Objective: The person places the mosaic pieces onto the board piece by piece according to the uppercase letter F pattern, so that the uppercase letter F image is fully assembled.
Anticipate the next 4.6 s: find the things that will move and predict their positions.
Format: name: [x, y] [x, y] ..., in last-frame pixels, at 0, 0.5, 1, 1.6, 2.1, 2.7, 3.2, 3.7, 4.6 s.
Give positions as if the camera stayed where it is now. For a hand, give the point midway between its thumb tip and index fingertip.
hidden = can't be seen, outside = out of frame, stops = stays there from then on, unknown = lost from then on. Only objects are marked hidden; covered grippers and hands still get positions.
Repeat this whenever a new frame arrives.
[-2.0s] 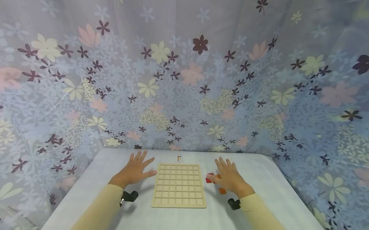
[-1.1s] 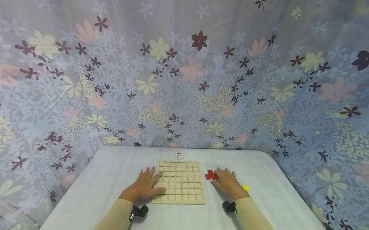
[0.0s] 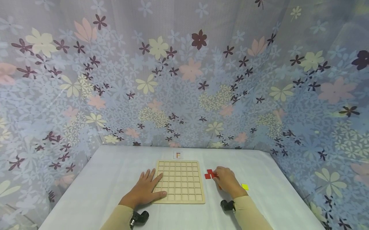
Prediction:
red square mosaic tile: [214, 175] [212, 172] [207, 169] [192, 169] [179, 169] [172, 167] stops
right hand: [217, 176] [216, 173] [210, 170] [195, 169] [183, 170] [176, 168] [176, 167] [186, 163] [214, 170]

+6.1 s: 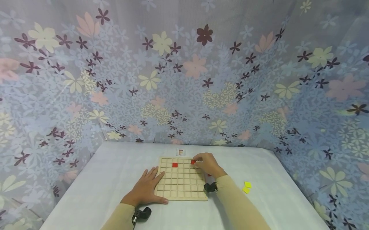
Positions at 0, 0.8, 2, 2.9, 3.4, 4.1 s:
red square mosaic tile: [193, 162] [180, 165] stops
red square mosaic tile: [210, 173] [210, 173] [210, 173] [210, 173] [210, 173] [198, 167]
right hand: [198, 161] [185, 164] [209, 162] [214, 173] [214, 172] [202, 166]

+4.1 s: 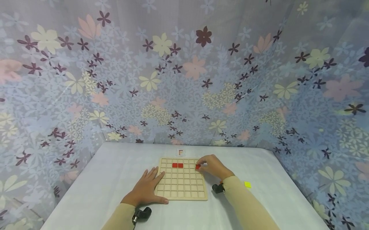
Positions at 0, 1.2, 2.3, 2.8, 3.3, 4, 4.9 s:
red square mosaic tile: [198, 167] [186, 165] stops
orange square mosaic tile: [219, 169] [219, 169] [219, 169] [219, 169] [218, 169] [206, 168] [175, 169]
right hand: [202, 166] [191, 164] [219, 163] [222, 170] [222, 169] [209, 166] [179, 168]

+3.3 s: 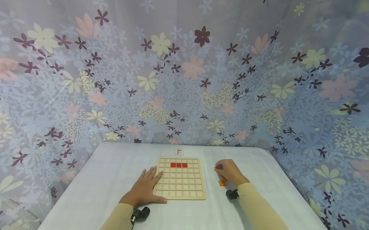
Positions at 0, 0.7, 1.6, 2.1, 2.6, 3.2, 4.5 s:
orange square mosaic tile: [216, 168] [204, 167] [174, 169] stops
right hand: [220, 169] [208, 166] [178, 168] [176, 169] [179, 167] [208, 162] [227, 174]

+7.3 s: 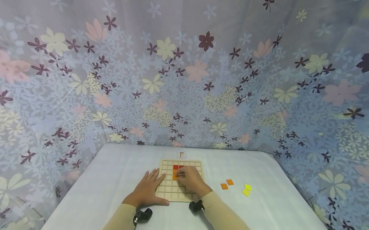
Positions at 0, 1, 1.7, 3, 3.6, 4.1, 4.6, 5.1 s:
orange square mosaic tile: [224, 187] [224, 187] [224, 186] [195, 179] [177, 183] stops
right hand: [182, 175] [227, 179] [229, 186] [199, 178] [182, 182] [180, 182] [185, 179] [225, 177]

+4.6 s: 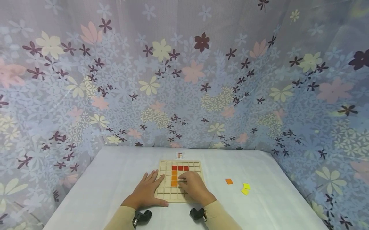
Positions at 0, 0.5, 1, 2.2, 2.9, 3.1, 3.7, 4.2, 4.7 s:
orange square mosaic tile: [229, 181] [229, 181] [229, 181] [224, 179] [205, 175] [196, 176] [177, 190] [174, 189] [174, 190]
right hand: [184, 180] [224, 177] [232, 181] [228, 178] [209, 175] [200, 176] [181, 189] [178, 189] [181, 187]

